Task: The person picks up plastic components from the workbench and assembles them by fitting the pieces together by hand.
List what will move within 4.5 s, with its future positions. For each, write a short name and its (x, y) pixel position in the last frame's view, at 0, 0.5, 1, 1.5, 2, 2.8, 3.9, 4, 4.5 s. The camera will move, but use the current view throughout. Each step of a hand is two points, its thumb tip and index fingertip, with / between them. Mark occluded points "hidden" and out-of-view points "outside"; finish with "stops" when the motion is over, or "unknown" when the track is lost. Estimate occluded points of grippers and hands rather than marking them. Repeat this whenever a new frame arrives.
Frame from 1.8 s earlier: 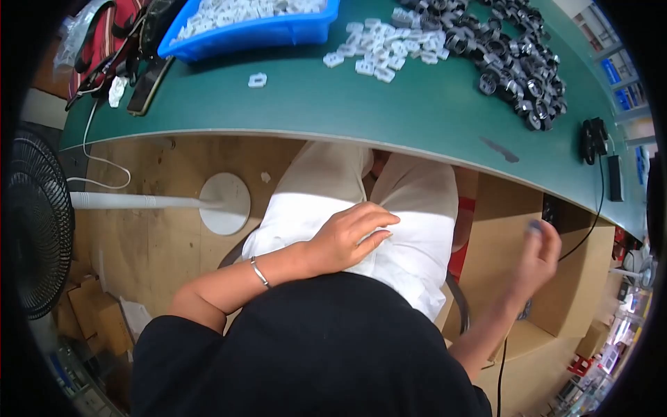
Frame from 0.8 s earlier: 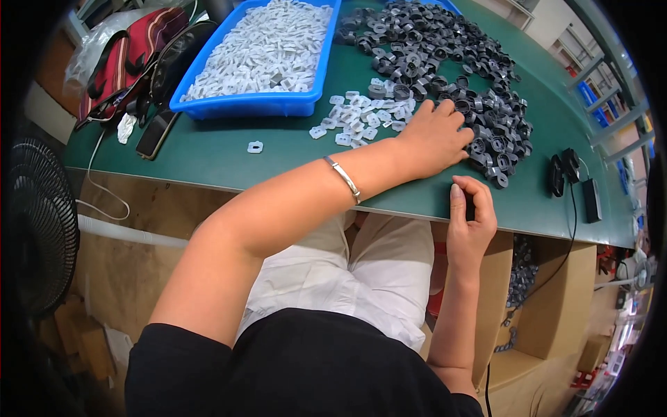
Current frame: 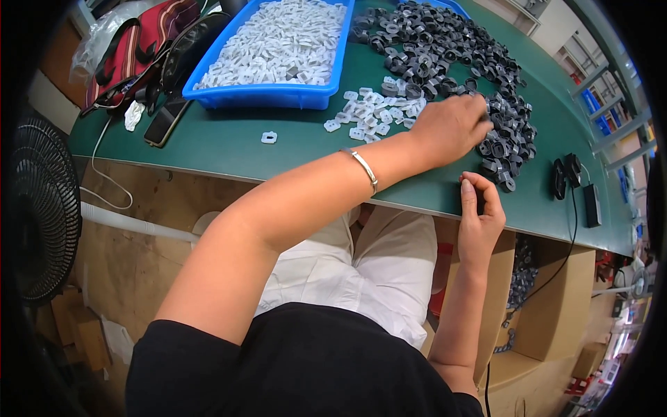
handful of gray plastic caps: hidden (441, 107) (355, 200) (329, 281) (331, 276) (338, 283) stops
gray plastic cap: hidden hidden hidden hidden (343, 258) (353, 262) (355, 256) stops
white plastic insert: (331, 125) (331, 125) (331, 125) (329, 127) (351, 236) (360, 258) stops
left hand: (489, 128)/(477, 115) (438, 66)/(442, 86) (344, 146)/(366, 176) (333, 243)/(346, 260) (337, 249)/(354, 258) (353, 258)/(357, 270) (349, 253)/(360, 262) (349, 253)/(360, 262) (354, 256)/(362, 258)
right hand: (468, 184)/(466, 177) (455, 166)/(456, 154) (385, 209)/(389, 208) (335, 130)/(341, 126) (353, 240)/(355, 229) (366, 253)/(364, 250) (361, 256)/(361, 256) (362, 255)/(361, 255) (363, 256)/(361, 263)

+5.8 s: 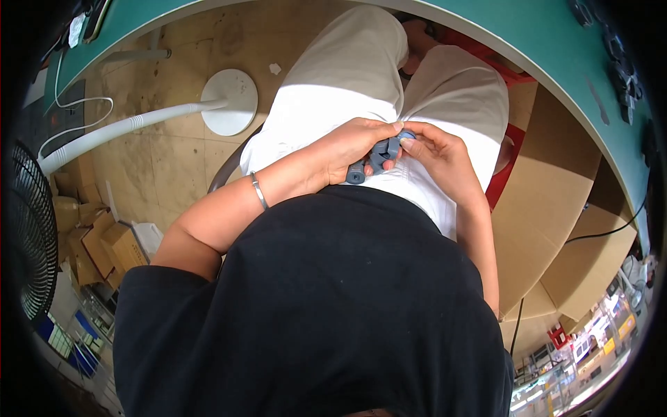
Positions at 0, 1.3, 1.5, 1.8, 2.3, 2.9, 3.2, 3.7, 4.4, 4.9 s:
white plastic insert: hidden hidden hidden outside outside (435, 115) (411, 145) (410, 145) (412, 143) (418, 145)
left hand: (401, 123)/(403, 147) (400, 122)/(408, 138) stops
right hand: (406, 142)/(399, 132) (616, 150)/(627, 135) outside outside outside (404, 152)/(402, 126) (405, 153)/(407, 137) (409, 153)/(411, 132) (402, 148)/(401, 127) (418, 144)/(417, 125)

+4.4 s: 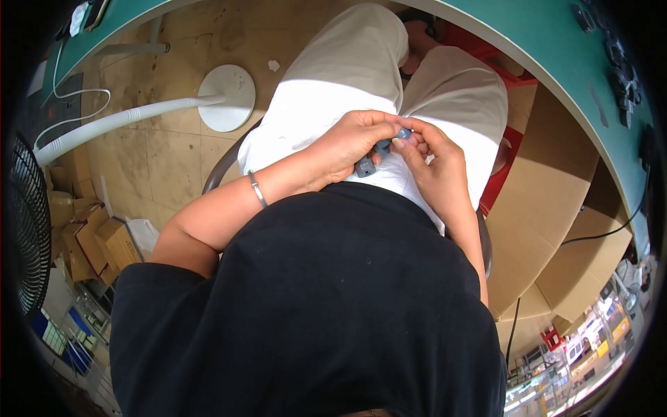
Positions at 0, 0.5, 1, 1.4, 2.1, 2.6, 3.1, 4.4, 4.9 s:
gray plastic cap: (403, 133) (405, 138) (406, 135) (409, 129) (409, 128) (406, 127) (408, 131) (409, 136) (546, 154)
white plastic insert: (413, 141) (419, 143) (417, 131) (411, 129) (413, 130) (407, 127) (409, 133) hidden hidden
right hand: (403, 145)/(402, 124) (419, 142)/(418, 123) (428, 131)/(426, 123) (419, 132)/(420, 127) (418, 135)/(424, 130) (414, 130)/(417, 128) (413, 129)/(410, 124) (412, 138)/(412, 132) (543, 157)/(545, 147)

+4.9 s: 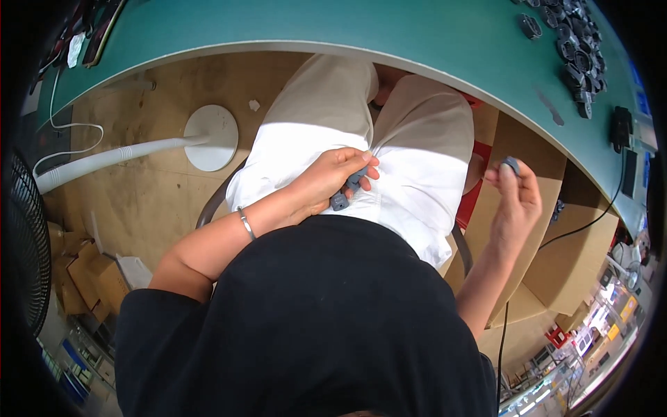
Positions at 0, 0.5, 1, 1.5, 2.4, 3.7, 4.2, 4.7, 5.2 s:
handful of gray plastic caps: (348, 190) (355, 196) (371, 195) (349, 180) (349, 184) (352, 175) (344, 189) stops
white plastic insert: hidden hidden hidden hidden hidden (466, 118) (378, 159) (376, 163) (381, 159)
left hand: (369, 155)/(378, 167) (381, 173)/(387, 180) (384, 201)/(391, 194) (367, 155)/(383, 158) (373, 158)/(375, 163) (364, 148)/(383, 153) (366, 147)/(384, 157) (368, 148)/(384, 156) (370, 148)/(377, 165)
right hand: (509, 168)/(510, 159) (594, 216)/(599, 220) outside outside (471, 132)/(473, 120) (471, 110)/(471, 96) (387, 159)/(384, 155) (382, 170)/(380, 161) (386, 163)/(388, 154)

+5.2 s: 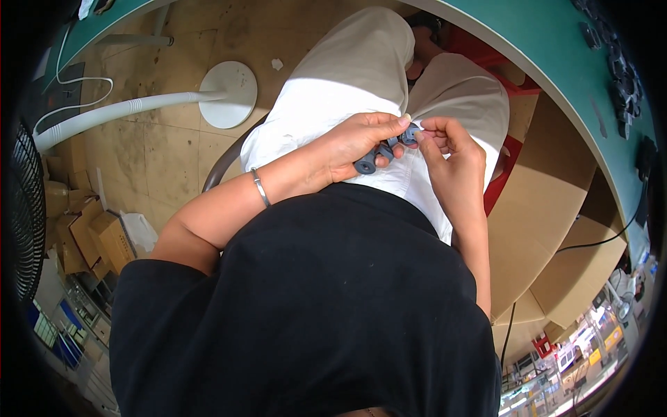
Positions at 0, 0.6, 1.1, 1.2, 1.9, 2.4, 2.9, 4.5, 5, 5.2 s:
gray plastic cap: (411, 134) (407, 133) (411, 131) (412, 132) (412, 148) (542, 169) hidden hidden hidden hidden
left hand: (408, 118)/(412, 136) (403, 120)/(409, 134) (407, 125)/(417, 127) (407, 126)/(416, 128) (416, 138)/(417, 142) (410, 139)/(422, 143) (409, 122)/(415, 147) (403, 103)/(417, 133) (407, 120)/(419, 125) (411, 126)/(421, 130)
right hand: (422, 136)/(426, 127) (409, 132)/(416, 125) (409, 134)/(410, 133) (410, 135)/(412, 134) (410, 156)/(412, 148) (541, 181)/(544, 173) (611, 113)/(619, 96) (427, 138)/(426, 129) (427, 139)/(428, 128) (426, 137)/(430, 124)

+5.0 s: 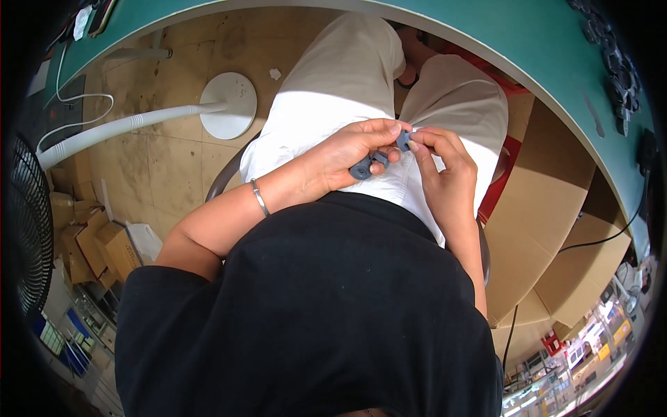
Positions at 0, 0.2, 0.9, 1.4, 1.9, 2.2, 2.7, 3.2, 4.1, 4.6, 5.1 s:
gray plastic cap: (403, 140) (408, 145) (412, 138) (410, 135) (409, 137) (409, 137) (412, 138) (406, 151) (406, 148) (413, 150) (613, 237)
white plastic insert: (412, 137) (413, 138) (414, 139) (413, 141) (413, 139) (411, 138) (413, 140) (406, 153) (408, 152) (409, 152) hidden
left hand: (399, 128)/(412, 133) (403, 135)/(414, 138) (405, 135)/(415, 129) (407, 140)/(416, 129) (400, 133)/(413, 130) (398, 132)/(411, 130) (404, 132)/(416, 131) (401, 142)/(412, 140) (401, 140)/(404, 146) (408, 139)/(406, 149) (386, 120)/(397, 128)
right hand: (420, 147)/(420, 136) (418, 145)/(422, 132) (428, 147)/(425, 139) (417, 148)/(420, 142) (419, 145)/(423, 136) (414, 141)/(420, 135) (420, 141)/(415, 133) (413, 149)/(412, 146) (404, 154)/(408, 149) (417, 148)/(408, 151) (610, 235)/(608, 233)

